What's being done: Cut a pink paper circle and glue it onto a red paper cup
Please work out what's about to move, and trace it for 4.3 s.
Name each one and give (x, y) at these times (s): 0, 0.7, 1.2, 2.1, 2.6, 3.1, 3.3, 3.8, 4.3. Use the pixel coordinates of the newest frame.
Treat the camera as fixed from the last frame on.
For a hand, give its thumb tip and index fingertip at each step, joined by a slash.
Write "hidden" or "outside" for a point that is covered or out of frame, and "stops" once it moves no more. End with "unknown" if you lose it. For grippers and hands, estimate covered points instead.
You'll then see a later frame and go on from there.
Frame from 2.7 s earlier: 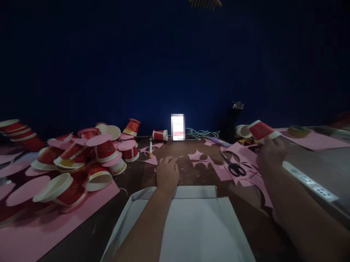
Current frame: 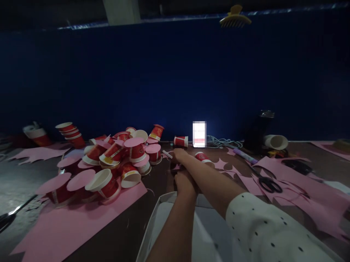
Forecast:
red paper cup: (202, 159) (202, 159) (202, 159) (202, 159) (202, 159) (202, 159) (202, 159) (210, 163) (208, 152)
white marker with orange end: (168, 155) (198, 152) (195, 160) (220, 155) (218, 154) (245, 154) (221, 162) (218, 164) (216, 165)
orange marker cap: hidden hidden (187, 160) (201, 161) (194, 163) (187, 165) (182, 166) (182, 169) (182, 172)
left hand: (192, 174)/(191, 173) (186, 163)/(187, 160) (188, 156)/(189, 156) (201, 161)/(200, 160) (212, 166)/(211, 175) (194, 161)/(194, 169) (187, 167)/(185, 171) (191, 165)/(189, 156) (207, 161)/(212, 165)
right hand: (167, 157)/(170, 154) (211, 160)/(208, 164) (211, 160)/(207, 160) (214, 158)/(209, 162) (215, 158)/(214, 166) (238, 150)/(232, 151) (222, 161)/(222, 154) (217, 166)/(219, 155) (215, 165)/(215, 157)

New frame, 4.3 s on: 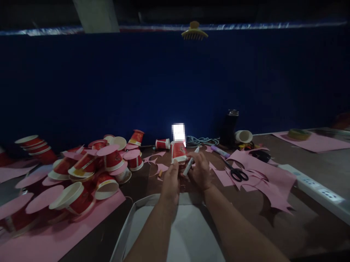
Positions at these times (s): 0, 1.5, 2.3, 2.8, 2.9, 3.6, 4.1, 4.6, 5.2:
red paper cup: (179, 152) (168, 153) (170, 157) (169, 158) (170, 158) (164, 158) stops
white marker with orange end: (190, 163) (191, 159) (189, 162) (189, 160) (188, 161) (191, 171) (187, 169) stops
left hand: (177, 160)/(184, 164) (171, 163)/(172, 161) stops
right hand: (187, 163)/(187, 156) (185, 155)/(186, 148) (182, 156)/(182, 153) (182, 157)/(184, 151) (182, 157)/(183, 152) (179, 167)/(176, 160) (177, 167)/(173, 161) stops

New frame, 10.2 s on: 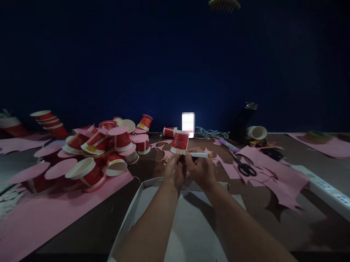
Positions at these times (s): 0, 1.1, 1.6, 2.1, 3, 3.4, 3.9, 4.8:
red paper cup: (180, 142) (188, 144) (184, 144) stops
white marker with orange end: (199, 155) (201, 152) (208, 156) (203, 154) (202, 154) (203, 153) stops
left hand: (181, 151)/(182, 151) (188, 152)/(188, 150) stops
right hand: (187, 153)/(186, 154) (195, 145)/(195, 141) (195, 151)/(192, 144) (191, 153)/(185, 149) (191, 152)/(186, 149) (191, 151)/(186, 150) (192, 151)/(186, 150) (192, 151)/(189, 149)

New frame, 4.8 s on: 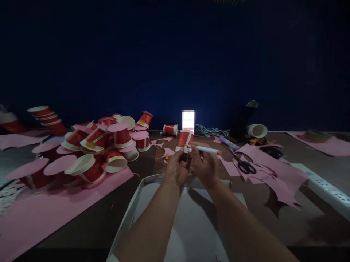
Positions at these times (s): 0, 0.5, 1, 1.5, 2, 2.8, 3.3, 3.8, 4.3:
white marker with orange end: (206, 150) (207, 149) (209, 149) (209, 149) (215, 150) (208, 149) (209, 153) (206, 153) (206, 152)
left hand: (183, 149)/(182, 148) (183, 149)/(182, 148) (183, 149)/(182, 148) (183, 149)/(182, 148) (182, 147)/(181, 146) (191, 148)/(188, 146) stops
right hand: (193, 148)/(189, 146) (193, 147)/(191, 145) (195, 147)/(191, 147) (195, 146)/(193, 146) (208, 140)/(205, 137) (203, 143)/(203, 137) (194, 149)/(193, 144) stops

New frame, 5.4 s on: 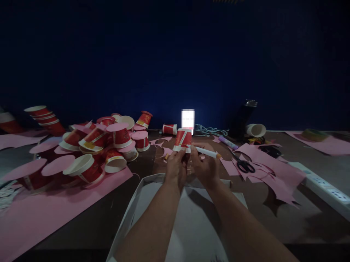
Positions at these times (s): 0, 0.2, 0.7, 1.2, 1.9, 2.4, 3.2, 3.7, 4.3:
red paper cup: (183, 140) (183, 141) (183, 141) (183, 140) (183, 140) (182, 140) (192, 140) (190, 140) (185, 137)
white marker with orange end: (206, 151) (205, 152) (206, 152) (206, 152) (205, 151) (210, 150) (206, 148) (201, 146) (206, 146)
left hand: (187, 148)/(185, 145) (186, 148)/(185, 146) (186, 148)/(185, 147) (184, 147)/(186, 146) (184, 147)/(185, 147) (183, 146)/(183, 145) (194, 151)/(192, 148) (188, 147)/(187, 145) (186, 144)/(186, 144)
right hand: (193, 148)/(191, 147) (194, 148)/(191, 148) (194, 149)/(192, 149) (194, 149)/(192, 149) (193, 149)/(192, 151) (197, 147)/(194, 147) (201, 139)/(192, 142) (197, 138)/(193, 138) (196, 143)/(191, 139)

